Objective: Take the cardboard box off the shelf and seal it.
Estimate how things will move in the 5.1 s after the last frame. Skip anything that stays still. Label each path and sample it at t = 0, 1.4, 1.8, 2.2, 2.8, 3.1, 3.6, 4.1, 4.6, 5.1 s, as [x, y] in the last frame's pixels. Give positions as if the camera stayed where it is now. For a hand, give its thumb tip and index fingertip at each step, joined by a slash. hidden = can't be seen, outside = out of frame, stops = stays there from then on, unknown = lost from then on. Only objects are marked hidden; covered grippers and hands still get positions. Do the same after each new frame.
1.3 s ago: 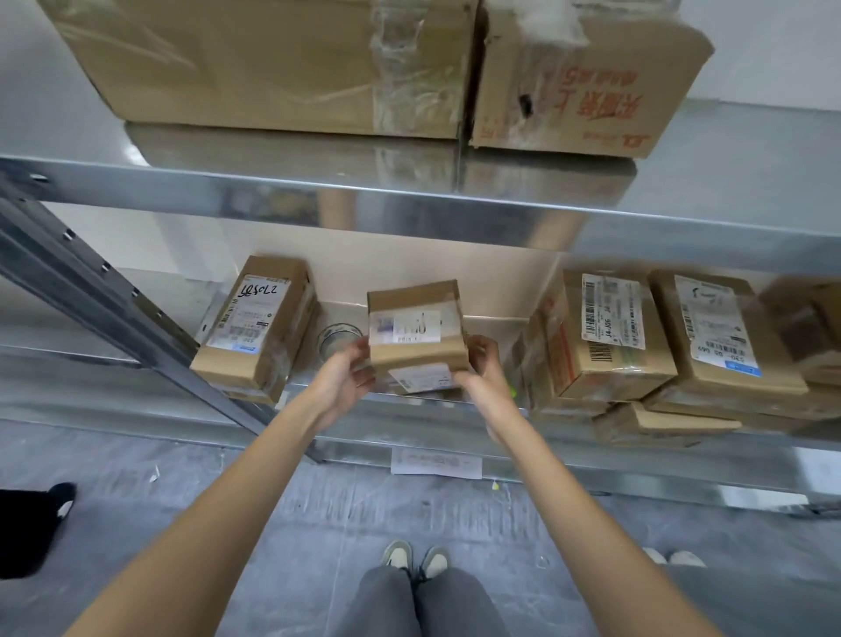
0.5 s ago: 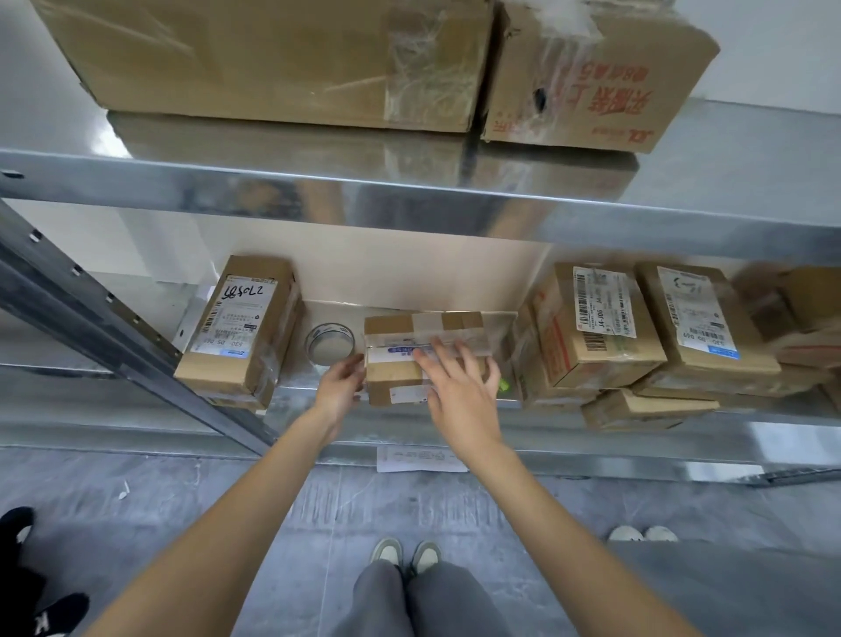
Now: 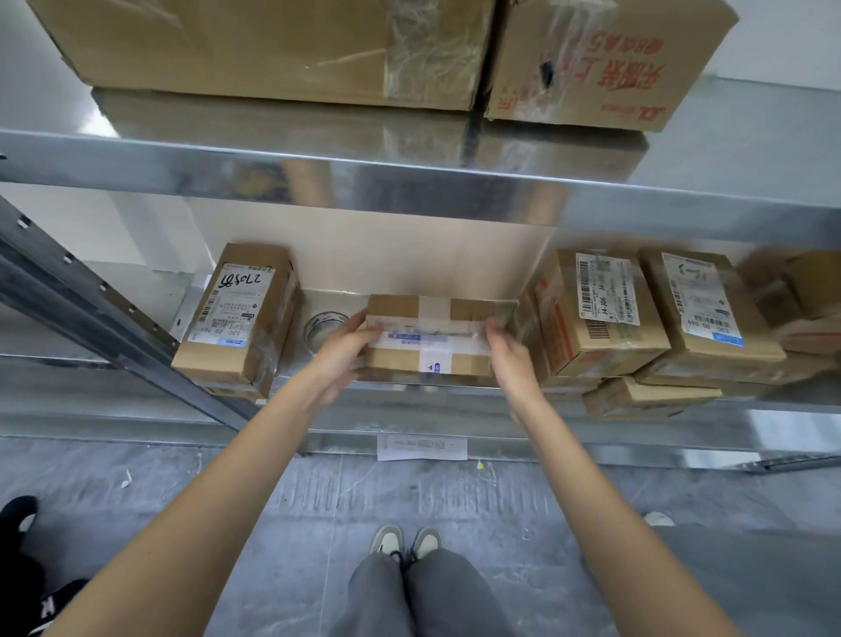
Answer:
roll of clear tape: [326, 332] [326, 331] [371, 316] [393, 342] [408, 357] [403, 375] [397, 396] [388, 425] [381, 399] [386, 386]
left hand: [378, 325]/[381, 313] [339, 355]/[351, 331] [377, 329]/[359, 279] [394, 362]/[379, 311] [418, 373]/[420, 378] [417, 390]/[416, 404] [411, 381]/[412, 413] [399, 409]/[402, 448] [386, 392]/[400, 432] [389, 371]/[402, 401]
right hand: [490, 318]/[478, 325] [476, 350]/[484, 346] [401, 321]/[409, 290] [401, 325]/[401, 314] [421, 325]/[419, 332] [416, 340]/[421, 348] [410, 344]/[420, 343] [409, 317]/[423, 312] [393, 289]/[399, 285] [391, 295]/[398, 291]

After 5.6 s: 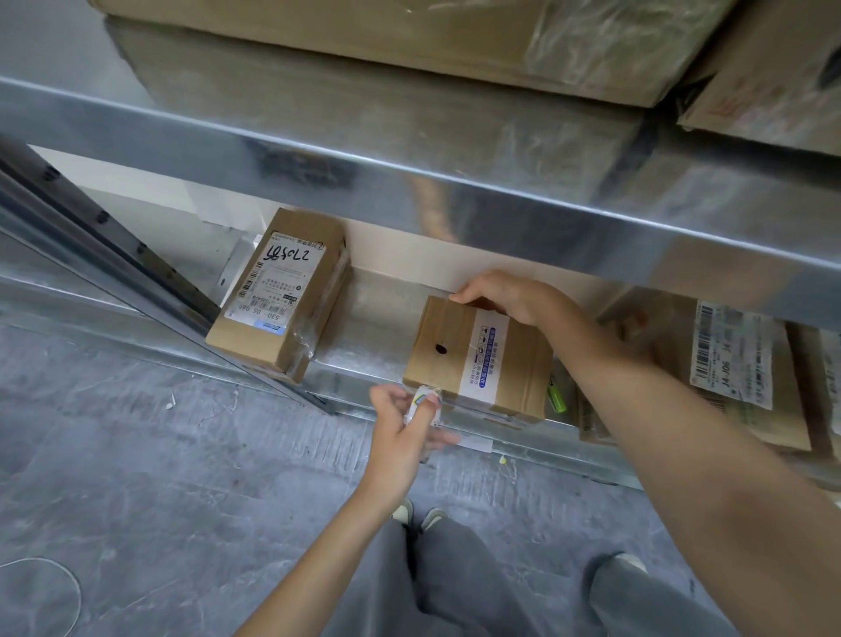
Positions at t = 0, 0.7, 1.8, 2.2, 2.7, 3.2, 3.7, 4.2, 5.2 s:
small cardboard box with white and purple tape: [478, 359] [481, 371] [485, 370] [466, 376] [438, 414] [443, 400] [438, 392] [437, 391] [456, 391]
roll of clear tape: [423, 410] [415, 412] [418, 408] [403, 401] [440, 328] [428, 331] [374, 342] [359, 350] [378, 332]
left hand: [430, 395]/[417, 395] [428, 394]/[423, 353] [434, 396]/[415, 349] [442, 433]/[404, 387] [421, 347]/[420, 319] [389, 346]/[400, 304] [324, 358]/[344, 335] [315, 367]/[336, 344] [411, 346]/[416, 352]
right hand: [450, 300]/[451, 306] [458, 309]/[456, 291] [456, 428]/[425, 367] [456, 406]/[479, 310] [436, 384]/[437, 372] [434, 367]/[469, 319] [434, 367]/[470, 317] [433, 363]/[471, 314] [419, 364]/[443, 311]

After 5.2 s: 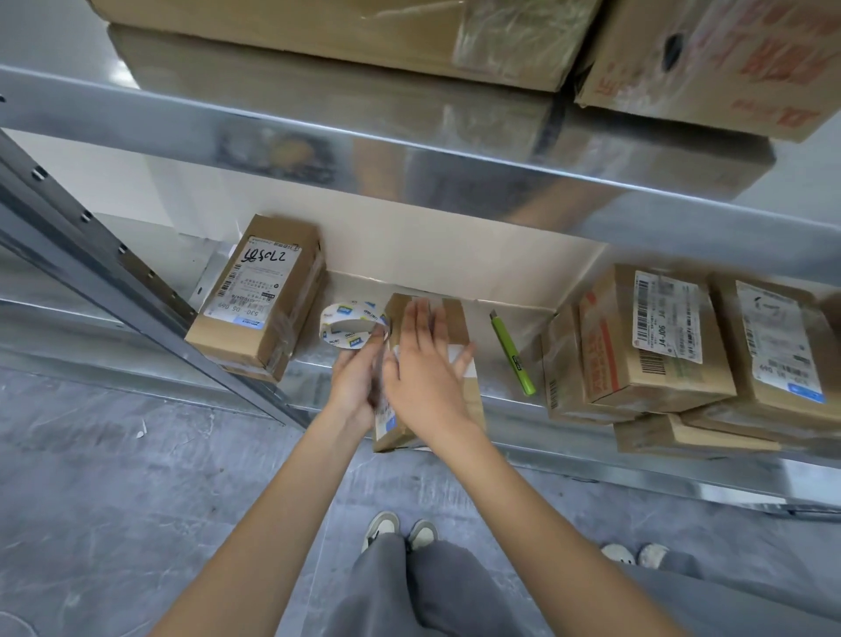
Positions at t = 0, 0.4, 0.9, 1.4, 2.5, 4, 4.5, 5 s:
small cardboard box with white and purple tape: [428, 372] [430, 372] [453, 373] [444, 367] [444, 366] [448, 363] [448, 366] [456, 366]
roll of clear tape: [353, 324] [436, 306] [462, 312] [411, 309] [367, 319] [370, 323] [373, 323] [427, 303]
left hand: [385, 335]/[390, 342] [425, 316]/[409, 308] [441, 323]/[424, 312] [372, 312]/[386, 296] [347, 324]/[340, 305] [382, 331]/[385, 340] [397, 333]/[399, 331] [409, 306]/[413, 305]
right hand: [393, 349]/[413, 299] [423, 350]/[450, 309] [458, 350]/[485, 314] [445, 346]/[494, 309] [443, 345]/[493, 309] [403, 348]/[410, 304] [399, 364]/[421, 313] [434, 360]/[456, 306]

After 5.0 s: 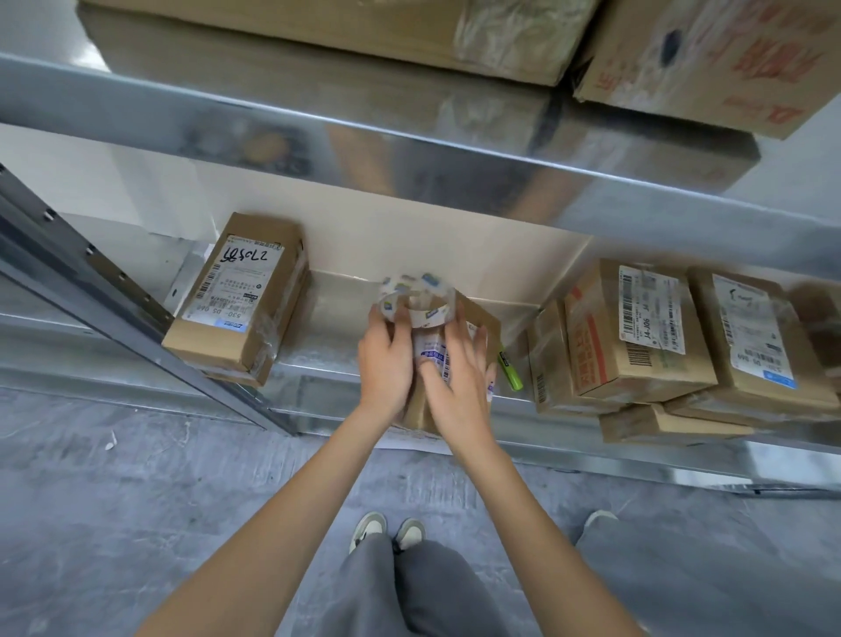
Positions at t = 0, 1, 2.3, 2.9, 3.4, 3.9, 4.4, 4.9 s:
small cardboard box with white and purple tape: [447, 364] [459, 370] [459, 363] [456, 359] [458, 357] [465, 356] [429, 355] [435, 353]
roll of clear tape: [417, 301] [468, 294] [428, 285] [398, 290] [392, 307] [396, 311] [424, 281] [439, 286]
left hand: [399, 304]/[402, 303] [434, 291]/[446, 263] [394, 281]/[409, 267] [362, 282]/[380, 263] [407, 315]/[411, 319] [412, 317]/[423, 326] [418, 285]/[415, 284] [415, 282]/[409, 266]
right hand: [425, 358]/[445, 304] [482, 338]/[514, 303] [443, 337]/[495, 301] [441, 335]/[490, 299] [447, 336]/[477, 298] [427, 340]/[450, 290] [437, 323]/[450, 274] [447, 320]/[478, 290]

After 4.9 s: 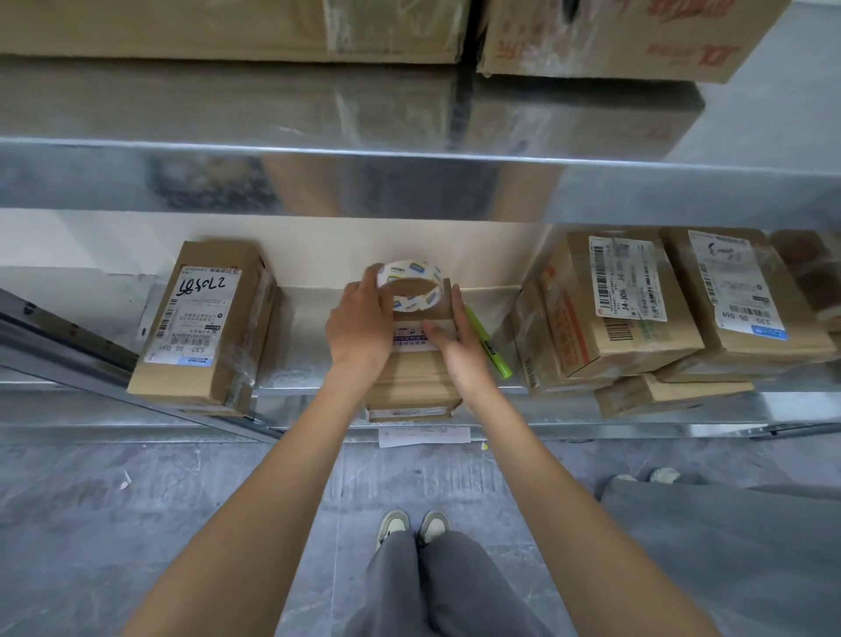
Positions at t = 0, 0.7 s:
left hand: [381, 285]/[375, 268] [369, 294]/[401, 249]
right hand: [420, 320]/[450, 282] [406, 323]/[429, 284]

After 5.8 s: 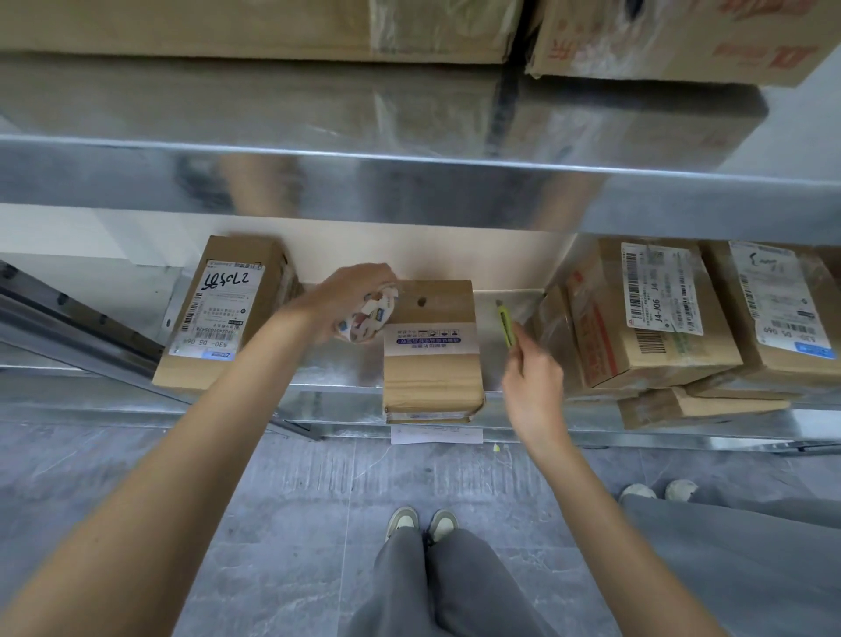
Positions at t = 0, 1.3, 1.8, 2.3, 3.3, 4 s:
roll of clear tape: [365, 313] [370, 338] [369, 351] [362, 341] [328, 319] [312, 312]
green utility knife: [509, 332] [485, 397] stops
left hand: [397, 275]/[402, 293] [386, 315]/[384, 303] [380, 330]/[375, 314] [372, 362]/[356, 328] [346, 337]/[333, 315] [360, 311]/[364, 298]
right hand: [519, 352]/[513, 312] [399, 293]/[402, 280] [376, 315]/[372, 319] [375, 329]/[378, 334] [396, 320]/[414, 293] [437, 379]/[425, 319]

